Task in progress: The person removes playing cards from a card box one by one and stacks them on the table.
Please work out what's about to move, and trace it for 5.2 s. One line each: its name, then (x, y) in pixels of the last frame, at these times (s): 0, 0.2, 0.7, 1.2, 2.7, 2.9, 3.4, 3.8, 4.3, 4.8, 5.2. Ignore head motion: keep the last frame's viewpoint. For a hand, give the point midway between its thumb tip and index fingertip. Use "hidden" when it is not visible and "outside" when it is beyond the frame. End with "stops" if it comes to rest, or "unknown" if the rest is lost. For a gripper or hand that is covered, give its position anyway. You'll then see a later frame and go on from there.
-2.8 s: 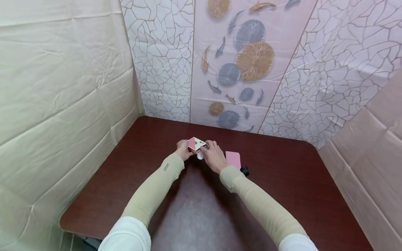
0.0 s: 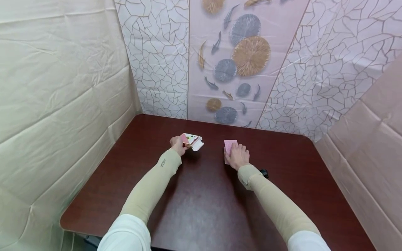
pink-backed playing card: hidden hidden hidden hidden hidden (197, 147) (199, 146) (199, 146) (209, 143) (225, 144) (228, 148)
left hand: (183, 137) (183, 137) (182, 137) (183, 138) (193, 138) (190, 138) (188, 137) stops
right hand: (233, 151) (234, 152) (232, 153) (233, 152) (203, 147) (203, 146) (203, 149) (207, 149) (217, 147) (232, 148) (233, 150)

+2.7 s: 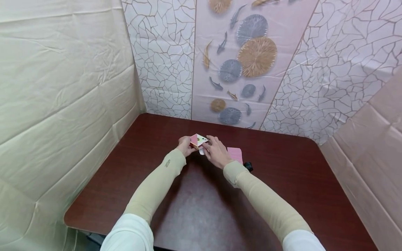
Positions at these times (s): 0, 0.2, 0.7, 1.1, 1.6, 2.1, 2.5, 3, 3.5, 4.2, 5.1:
pink-backed playing card: hidden (201, 147) (203, 146) (203, 147) (214, 143) (229, 145) (232, 149) (231, 152) (231, 152) (236, 154) (236, 154)
left hand: (197, 138) (193, 138) (191, 137) stops
right hand: (207, 147) (207, 147) (207, 150) (211, 149) (221, 148) (236, 149) (237, 151) (236, 154) (236, 154) (213, 145) (206, 148)

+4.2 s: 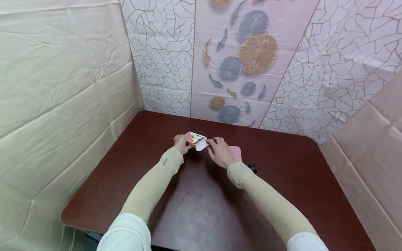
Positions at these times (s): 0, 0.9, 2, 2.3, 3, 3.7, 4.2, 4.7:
pink-backed playing card: hidden (198, 145) (218, 145) (228, 144) (231, 149) (231, 150) (231, 150) hidden
right hand: (212, 144) (205, 147) (225, 149) (234, 149) (236, 152) (235, 152) (236, 152) (220, 142)

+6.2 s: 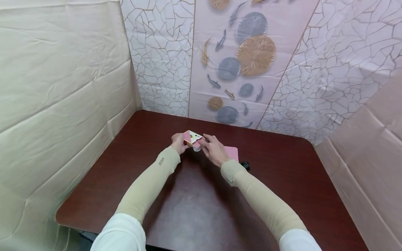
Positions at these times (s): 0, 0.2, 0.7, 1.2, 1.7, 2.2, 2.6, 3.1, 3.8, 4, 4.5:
pink-backed playing card: (197, 144) (197, 145) (198, 146) (209, 145) (230, 145) (229, 152) (228, 153) (229, 154) stops
right hand: (204, 144) (202, 146) (203, 149) (216, 149) (234, 148) (234, 153) (233, 154) (215, 142) (202, 145) (203, 145) (203, 148)

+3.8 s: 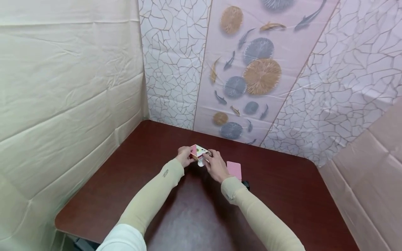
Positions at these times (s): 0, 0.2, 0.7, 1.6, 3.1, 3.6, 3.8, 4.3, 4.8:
pink-backed playing card: hidden (201, 158) (203, 157) (209, 161) (231, 166) (231, 165) (230, 165) (238, 168) (238, 168)
right hand: (206, 157) (207, 157) (207, 160) (217, 164) (235, 167) (235, 167) (235, 167) (222, 155) (212, 155)

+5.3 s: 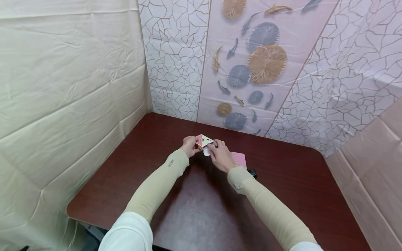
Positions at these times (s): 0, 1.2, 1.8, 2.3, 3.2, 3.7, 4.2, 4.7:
pink-backed playing card: hidden (210, 150) (210, 153) (228, 151) (237, 160) (235, 159) (239, 162) (239, 162)
right hand: (212, 148) (213, 151) (217, 154) (233, 154) (241, 160) (239, 160) (236, 153) (216, 146)

